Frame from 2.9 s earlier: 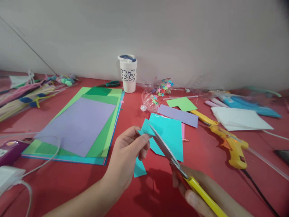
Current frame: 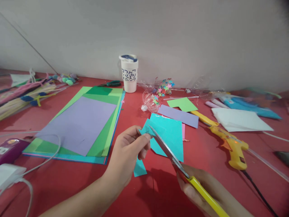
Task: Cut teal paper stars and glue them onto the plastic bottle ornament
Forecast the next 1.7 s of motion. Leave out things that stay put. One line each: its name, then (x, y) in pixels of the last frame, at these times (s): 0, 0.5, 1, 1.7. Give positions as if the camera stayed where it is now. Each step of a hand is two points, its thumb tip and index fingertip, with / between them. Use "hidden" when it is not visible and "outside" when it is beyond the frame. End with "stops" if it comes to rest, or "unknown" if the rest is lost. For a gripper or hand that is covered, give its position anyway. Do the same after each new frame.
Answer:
yellow-handled scissors: (186, 175) (188, 172) (192, 172) (192, 174)
small teal paper star cutout: (147, 128) (149, 129) (152, 130) (152, 136)
left hand: (150, 134)/(145, 144) (147, 130)/(146, 138) (152, 133)/(148, 135) (153, 137)/(149, 145)
right hand: (184, 186)/(184, 194) (187, 183)/(187, 188) (191, 184)/(196, 193) (183, 183)/(172, 173)

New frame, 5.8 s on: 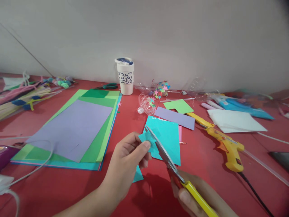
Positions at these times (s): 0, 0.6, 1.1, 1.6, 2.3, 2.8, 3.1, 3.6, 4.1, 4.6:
yellow-handled scissors: hidden (193, 164) (198, 161) (200, 160) (186, 183) (184, 181) stops
small teal paper star cutout: (148, 140) (167, 169) (171, 169) (175, 165) (142, 133) (143, 135) stops
left hand: (150, 142)/(147, 150) (169, 169)/(160, 173) (178, 178)/(172, 184) (177, 175)/(170, 172) (143, 138)/(142, 146) (146, 140)/(147, 146) (146, 140)/(147, 145) (147, 140)/(146, 145) (146, 140)/(146, 145) (143, 135)/(143, 141)

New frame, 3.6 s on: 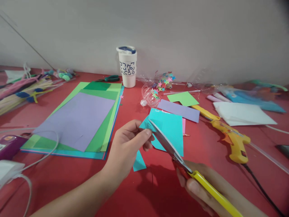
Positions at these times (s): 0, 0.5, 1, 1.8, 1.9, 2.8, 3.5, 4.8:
yellow-handled scissors: (187, 169) (188, 170) (188, 169) (193, 169) (194, 169) (193, 168) (191, 170) (191, 171)
small teal paper star cutout: (146, 125) (146, 125) (148, 125) (154, 131) stops
left hand: (150, 130)/(150, 135) (150, 130)/(150, 135) (147, 125)/(147, 131) (152, 130)/(148, 137) (154, 131)/(148, 139) (153, 129)/(149, 136) (150, 131)/(147, 138) (154, 135)/(148, 146)
right hand: (186, 181)/(185, 191) (186, 181)/(183, 189) (187, 180)/(189, 189) (196, 187)/(194, 189) (194, 185)/(194, 189) (192, 183)/(190, 183) (188, 187)/(184, 184) (193, 183)/(197, 192)

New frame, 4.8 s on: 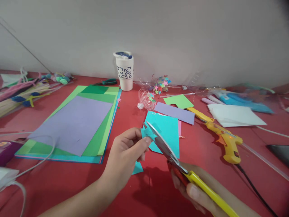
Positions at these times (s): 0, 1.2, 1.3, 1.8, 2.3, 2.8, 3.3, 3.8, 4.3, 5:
yellow-handled scissors: (185, 172) (181, 173) (181, 173) (187, 163) (195, 157) (197, 153) (195, 158) (184, 172) stops
small teal paper star cutout: (149, 133) (148, 133) (148, 133) (152, 142) (169, 168) (171, 160) (157, 145) (146, 130) stops
left hand: (149, 138)/(143, 149) (150, 137)/(143, 148) (150, 136)/(143, 148) (155, 143)/(147, 149) (166, 173)/(159, 174) (176, 168)/(165, 169) (159, 148)/(153, 148) (146, 135)/(143, 138) (147, 136)/(145, 139) (147, 136)/(143, 141)
right hand: (186, 184)/(191, 193) (174, 182)/(186, 191) (175, 183)/(186, 190) (180, 167)/(187, 182) (177, 163)/(181, 173) (177, 159)/(178, 167) (188, 166)/(182, 171) (188, 193)/(179, 188) (187, 190)/(185, 193) (184, 187)/(188, 192)

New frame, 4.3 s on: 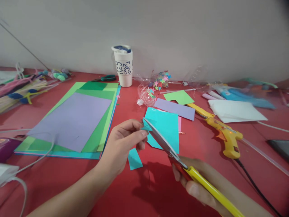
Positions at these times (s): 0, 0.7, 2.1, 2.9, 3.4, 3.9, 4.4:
left hand: (146, 131)/(144, 134) (147, 132)/(142, 136) (145, 129)/(143, 134) (148, 133)/(144, 139) (149, 131)/(146, 142) (149, 133)/(146, 137) (150, 134)/(143, 140)
right hand: (186, 184)/(184, 187) (184, 181)/(187, 186) (183, 184)/(185, 182) (189, 188)/(182, 182) (189, 182)/(184, 184) (190, 185)/(180, 182) (192, 193)/(179, 185)

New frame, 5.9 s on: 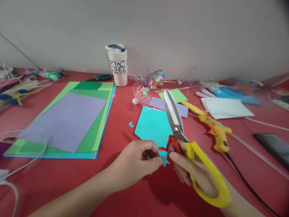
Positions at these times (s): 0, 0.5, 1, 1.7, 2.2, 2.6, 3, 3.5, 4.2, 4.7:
yellow-handled scissors: (186, 143) (189, 144) (184, 151) (175, 162) stops
small teal paper star cutout: (163, 158) (165, 155) (149, 135) (139, 123) (139, 124) (139, 125) (138, 125) (137, 126) (141, 127) (142, 128)
left hand: (161, 159)/(156, 164) (167, 161)/(161, 160) (151, 137)/(146, 139) (138, 126)/(138, 131) (139, 127)/(138, 132) (139, 128)/(136, 132) (139, 128)/(136, 133) (137, 125)/(136, 133) (141, 129)/(138, 136) (142, 131)/(138, 138)
right hand: (167, 151)/(174, 164) (168, 148)/(175, 158) (175, 160)/(174, 165) (171, 176)/(179, 177) (170, 174)/(180, 177) (169, 174)/(180, 175) (169, 174)/(181, 175) (169, 173)/(178, 175) (178, 178)/(172, 175) (175, 177)/(172, 175)

